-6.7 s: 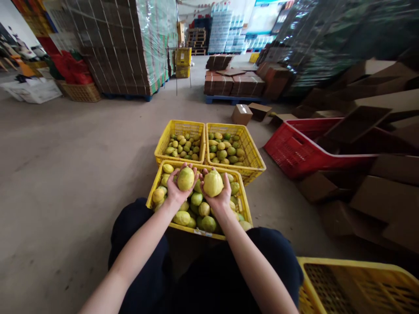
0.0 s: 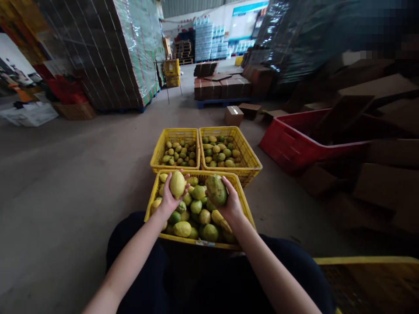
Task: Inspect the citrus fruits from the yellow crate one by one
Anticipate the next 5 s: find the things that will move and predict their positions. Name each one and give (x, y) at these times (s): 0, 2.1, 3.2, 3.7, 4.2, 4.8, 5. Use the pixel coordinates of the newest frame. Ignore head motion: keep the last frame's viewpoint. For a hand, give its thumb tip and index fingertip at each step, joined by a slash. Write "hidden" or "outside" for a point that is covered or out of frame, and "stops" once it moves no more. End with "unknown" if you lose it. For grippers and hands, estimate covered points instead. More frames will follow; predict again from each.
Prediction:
large bumpy green citrus: (217, 190) (203, 188) (207, 187) (201, 192) (201, 188) (211, 184) (209, 186)
yellow oval citrus: (177, 184) (192, 186) (193, 192) (191, 189) (189, 186) (182, 186) (183, 186)
left hand: (171, 173)/(184, 172) (192, 182)/(190, 173) (192, 185)/(193, 178) unknown
right hand: (220, 176)/(215, 179) (207, 180)/(204, 179) (208, 188)/(210, 176) (203, 182)/(203, 182) (201, 179)/(203, 179) (218, 173)/(210, 170) (216, 174)/(209, 170)

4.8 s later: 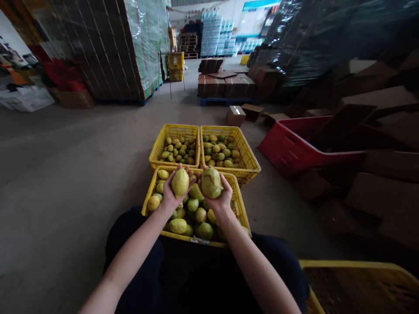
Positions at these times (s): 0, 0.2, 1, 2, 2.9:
large bumpy green citrus: (211, 183) (209, 185) (207, 186) (209, 193) (216, 181)
yellow oval citrus: (180, 182) (182, 183) (182, 179) (181, 188) (189, 185)
left hand: (177, 171)/(181, 165) (178, 171)/(182, 167) (177, 173)/(183, 166) (174, 171)/(179, 176) (187, 176)/(192, 173)
right hand: (219, 173)/(211, 169) (218, 174)/(210, 169) (213, 176)/(208, 167) (214, 179)/(207, 178) (222, 172)/(217, 167)

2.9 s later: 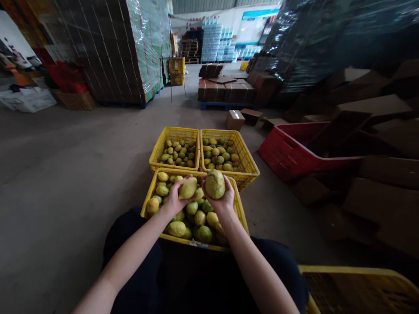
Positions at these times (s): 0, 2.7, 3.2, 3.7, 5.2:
round yellow-green citrus: hidden hidden (193, 183) (260, 190) (255, 187)
ridged yellow citrus: hidden hidden hidden (191, 183) (208, 177)
left hand: (187, 179)/(192, 175) (169, 210)/(168, 205) (169, 210)/(167, 205) unknown
right hand: (221, 175)/(216, 170) (186, 196)/(191, 188) (190, 184)/(197, 178) (274, 176)/(261, 173) (265, 176)/(253, 173)

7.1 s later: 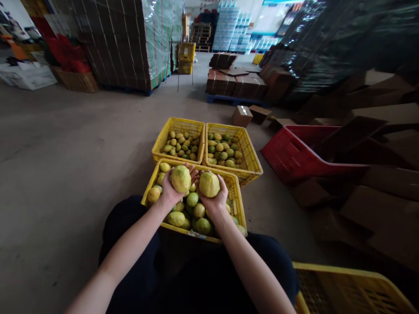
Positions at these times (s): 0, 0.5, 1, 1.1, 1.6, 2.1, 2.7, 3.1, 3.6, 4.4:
round yellow-green citrus: (209, 184) (207, 178) (194, 178) (193, 178) (206, 177) (200, 186) (198, 187) (198, 186) (198, 184) (210, 180)
ridged yellow citrus: (181, 179) (183, 183) (181, 189) (182, 191) (176, 175) (178, 183) (176, 184) (175, 183) (180, 179) (175, 175)
left hand: (176, 168)/(185, 163) (179, 170)/(190, 168) (178, 171)/(186, 171) (181, 172)/(189, 172) (170, 163)/(178, 162) (172, 168)/(176, 170) (171, 168)/(184, 176) (172, 168)/(180, 175) (175, 170)/(181, 169) (172, 164)/(179, 163)
right hand: (216, 175)/(212, 171) (214, 171)/(211, 168) (173, 202)/(183, 174) (174, 203)/(181, 177) (197, 187)/(214, 167) (188, 195)/(203, 173) (186, 195)/(199, 174) (187, 193)/(198, 173) (201, 177)/(200, 176) (219, 171)/(209, 168)

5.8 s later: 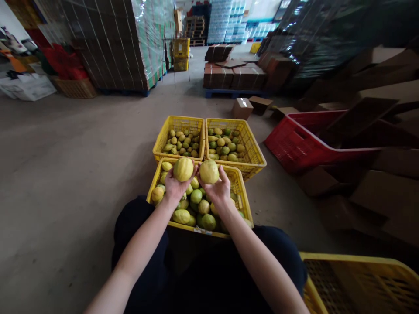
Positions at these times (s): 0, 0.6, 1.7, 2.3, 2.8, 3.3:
round yellow-green citrus: (209, 172) (210, 176) (206, 181) (202, 180) (189, 205) hidden
ridged yellow citrus: (183, 169) (181, 174) (183, 177) (180, 175) (164, 171) (150, 172)
left hand: (176, 162)/(183, 160) (173, 166)/(177, 161) (177, 170)/(180, 163) (174, 169)/(179, 160) (156, 168)/(159, 158) (142, 170)/(145, 159)
right hand: (218, 163)/(208, 162) (216, 167)/(211, 163) (212, 172)/(210, 169) (209, 172)/(205, 168) (188, 191)/(194, 191) (181, 180)/(182, 177)

